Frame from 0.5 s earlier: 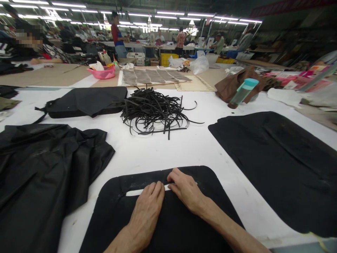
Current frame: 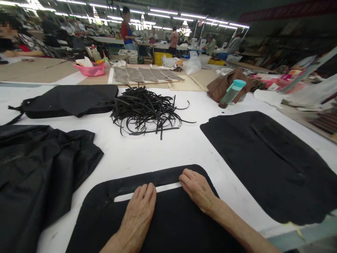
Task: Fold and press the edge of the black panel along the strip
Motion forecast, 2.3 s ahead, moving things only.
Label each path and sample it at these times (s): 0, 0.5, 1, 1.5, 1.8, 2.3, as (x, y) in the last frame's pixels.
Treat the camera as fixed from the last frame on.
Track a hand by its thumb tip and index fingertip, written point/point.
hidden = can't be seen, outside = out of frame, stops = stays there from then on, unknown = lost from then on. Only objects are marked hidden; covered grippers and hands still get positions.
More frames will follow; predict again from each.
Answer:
left hand: (143, 201)/(155, 188) (147, 202)/(159, 187) (154, 199)/(165, 183) (166, 197)/(173, 182) (169, 195)/(178, 181) (172, 195)/(180, 181)
right hand: (183, 181)/(181, 185) (184, 176)/(183, 181) (184, 175)/(182, 180) (186, 176)/(183, 180) (185, 178)/(183, 175) (190, 178)/(190, 177)

